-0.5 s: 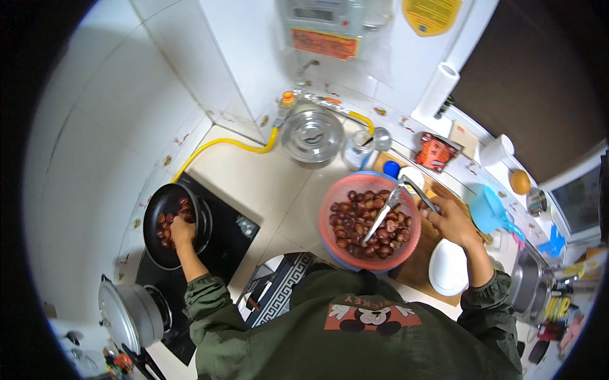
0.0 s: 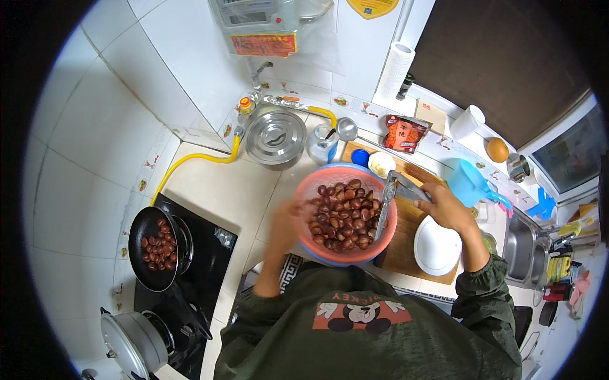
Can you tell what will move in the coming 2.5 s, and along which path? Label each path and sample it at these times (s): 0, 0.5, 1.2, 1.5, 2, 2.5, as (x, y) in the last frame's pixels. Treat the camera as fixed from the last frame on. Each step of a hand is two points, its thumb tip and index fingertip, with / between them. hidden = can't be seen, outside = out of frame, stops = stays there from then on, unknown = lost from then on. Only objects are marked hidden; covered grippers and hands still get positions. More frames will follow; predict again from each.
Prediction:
metal chestnut cutter: (390, 190) (382, 197) (357, 202) (357, 200) (358, 204) (359, 205)
left hand: (307, 211)/(306, 206) (361, 223)/(357, 208) (362, 217)/(351, 205) (363, 215)/(353, 204) (373, 218)/(352, 202) (374, 219)/(361, 205)
right hand: (417, 203)/(421, 195) (406, 206)/(410, 198) (371, 212)/(379, 207) (371, 210)/(379, 204) stops

